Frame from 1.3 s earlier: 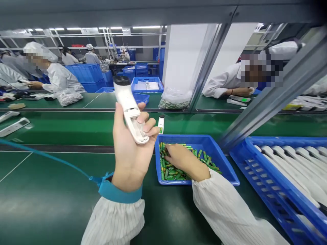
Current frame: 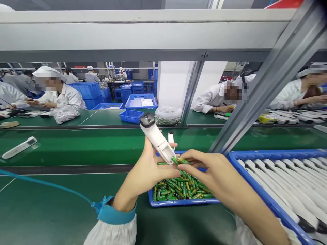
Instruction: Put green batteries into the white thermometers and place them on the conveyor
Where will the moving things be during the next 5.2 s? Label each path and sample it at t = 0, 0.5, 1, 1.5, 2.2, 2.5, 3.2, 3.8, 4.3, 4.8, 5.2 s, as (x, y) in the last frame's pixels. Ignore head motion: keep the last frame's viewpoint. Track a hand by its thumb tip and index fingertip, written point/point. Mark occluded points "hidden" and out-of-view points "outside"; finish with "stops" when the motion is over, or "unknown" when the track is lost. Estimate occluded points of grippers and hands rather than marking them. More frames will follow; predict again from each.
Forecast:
white thermometer: (157, 138) (168, 141) (171, 141) (171, 141) (165, 139) (148, 143) (143, 150) (146, 153) (170, 151) stops
white thermometer: (19, 148) (19, 148) (19, 148) (19, 148) (19, 148) (19, 148) (19, 148) (19, 148) (93, 149) (99, 148) (140, 176)
pair of green batteries: (179, 161) (183, 159) (184, 156) (178, 161) (174, 158) (156, 157) (146, 159) (141, 160) (167, 156) stops
left hand: (184, 172)/(163, 133) (197, 167)/(173, 141) (193, 167)/(173, 137) (191, 155)/(175, 137) (185, 158)/(166, 134) (160, 153)/(146, 138) (143, 149)/(139, 147) (131, 156)/(136, 147) (99, 146)/(95, 142) (94, 148)/(97, 144) (117, 178)/(123, 169)
right hand: (178, 164)/(175, 165) (181, 162)/(174, 161) (187, 156)/(183, 150) (182, 162)/(181, 161) (180, 161)/(179, 156) (173, 171)/(169, 164) (165, 174)/(166, 170) (166, 171)/(165, 167) (164, 168)/(165, 170) (163, 158)/(164, 161) (164, 157)/(166, 160)

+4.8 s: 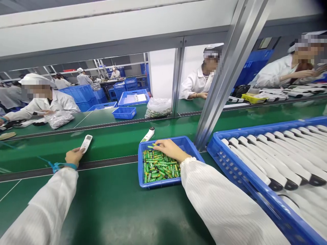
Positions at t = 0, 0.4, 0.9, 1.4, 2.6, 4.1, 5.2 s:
white thermometer: (86, 144) (109, 157) (93, 198) (115, 194) (128, 202) (133, 206) (129, 208)
pair of green batteries: (152, 146) (153, 145) (153, 149) (145, 212) (149, 216) (150, 219) (144, 228)
left hand: (88, 147)/(91, 143) (110, 170)/(115, 162) (110, 194)/(126, 190) (137, 210)/(136, 192) (146, 227)/(152, 200) outside/(151, 214) (148, 216)/(145, 207)
right hand: (153, 147)/(155, 150) (153, 146)/(156, 149) (155, 155)/(156, 154) (149, 214)/(149, 213) (151, 217)/(150, 221) (151, 221)/(152, 226) (152, 209)/(150, 208)

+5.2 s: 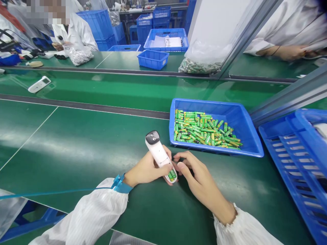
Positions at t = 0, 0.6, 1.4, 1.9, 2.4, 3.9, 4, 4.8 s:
white thermometer: (161, 157) (158, 153) (153, 144) (168, 67) (180, 89) (255, 85) stops
pair of green batteries: (172, 175) (170, 168) (163, 157) (179, 81) hidden (254, 95) stops
left hand: (177, 168)/(170, 158) (174, 164)/(167, 151) (171, 162)/(172, 148) (169, 150)/(166, 155) (167, 145)/(164, 150) (173, 151)/(170, 156) stops
right hand: (178, 162)/(173, 160) (172, 169)/(167, 158) (162, 167)/(158, 157) (174, 89)/(177, 89) (184, 98)/(187, 96) (188, 118)/(187, 119) (188, 117)/(187, 119) (200, 105)/(199, 103)

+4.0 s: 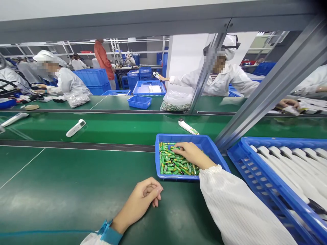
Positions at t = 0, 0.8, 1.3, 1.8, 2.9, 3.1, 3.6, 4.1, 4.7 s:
white thermometer: (76, 127) (76, 127) (76, 127) (99, 126) (160, 181) (154, 181) (152, 184) (153, 186) (152, 182)
pair of green batteries: hidden (179, 140) (171, 149) (174, 146) (169, 192) (164, 198) (166, 201) (165, 203) (161, 199)
left hand: (163, 186)/(161, 193) (162, 185)/(160, 191) (125, 152)/(125, 154) (106, 131)/(96, 127) (153, 183)/(154, 168) (162, 203)/(150, 164) (169, 210)/(149, 169) (171, 216)/(156, 180) (169, 210)/(154, 175)
right hand: (173, 150)/(173, 151) (177, 142)/(178, 139) (174, 149)/(170, 151) (173, 146)/(170, 150) (169, 193)/(162, 186) (164, 199)/(157, 195) (163, 203)/(161, 203) (163, 202)/(161, 207) (164, 201)/(159, 201)

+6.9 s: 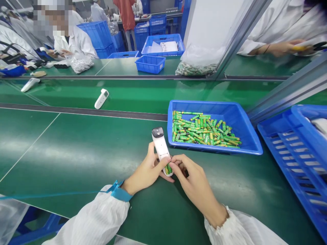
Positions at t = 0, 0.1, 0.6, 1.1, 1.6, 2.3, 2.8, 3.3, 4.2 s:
white thermometer: (162, 150) (162, 150) (148, 128) (138, 85) (166, 84) stops
white thermometer: (102, 99) (102, 99) (102, 99) (102, 99) (126, 88) (159, 130) (165, 147) (160, 149) (158, 146)
pair of green batteries: (168, 169) (167, 169) (151, 145) (138, 93) (165, 90) stops
pair of green batteries: hidden hidden hidden hidden hidden hidden hidden (167, 173) (167, 166)
left hand: (171, 157)/(165, 148) (171, 157)/(165, 147) (155, 137)/(148, 125) (141, 95)/(141, 96) (126, 101)/(121, 93) (141, 130)/(153, 127) (164, 152)/(172, 137) (167, 187)/(163, 133) (175, 176)/(159, 134)
right hand: (171, 163)/(169, 166) (172, 162)/(170, 164) (180, 161)/(176, 164) (215, 131)/(213, 128) (197, 134)/(199, 124) (202, 134)/(198, 131) (216, 126)/(212, 121) (173, 172)/(162, 171) (172, 165)/(162, 162)

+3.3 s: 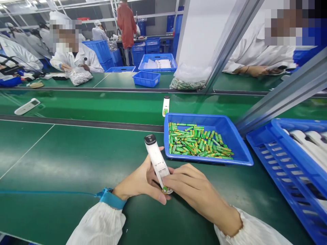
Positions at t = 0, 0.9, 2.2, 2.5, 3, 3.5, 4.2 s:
pair of green batteries: (166, 189) (165, 180) (169, 176) (167, 177) (164, 179) (163, 178) (162, 173)
left hand: (166, 205)/(161, 145) (174, 191)/(157, 146) (170, 181)/(164, 151) (169, 172)/(165, 152) (168, 169)/(164, 151) (168, 168)/(161, 152) (169, 171)/(159, 150)
right hand: (171, 187)/(161, 186) (170, 179)/(160, 176) (171, 178)/(161, 170) (169, 180)/(158, 169) (170, 177)/(162, 162) (170, 174)/(163, 163) (171, 173)/(163, 162)

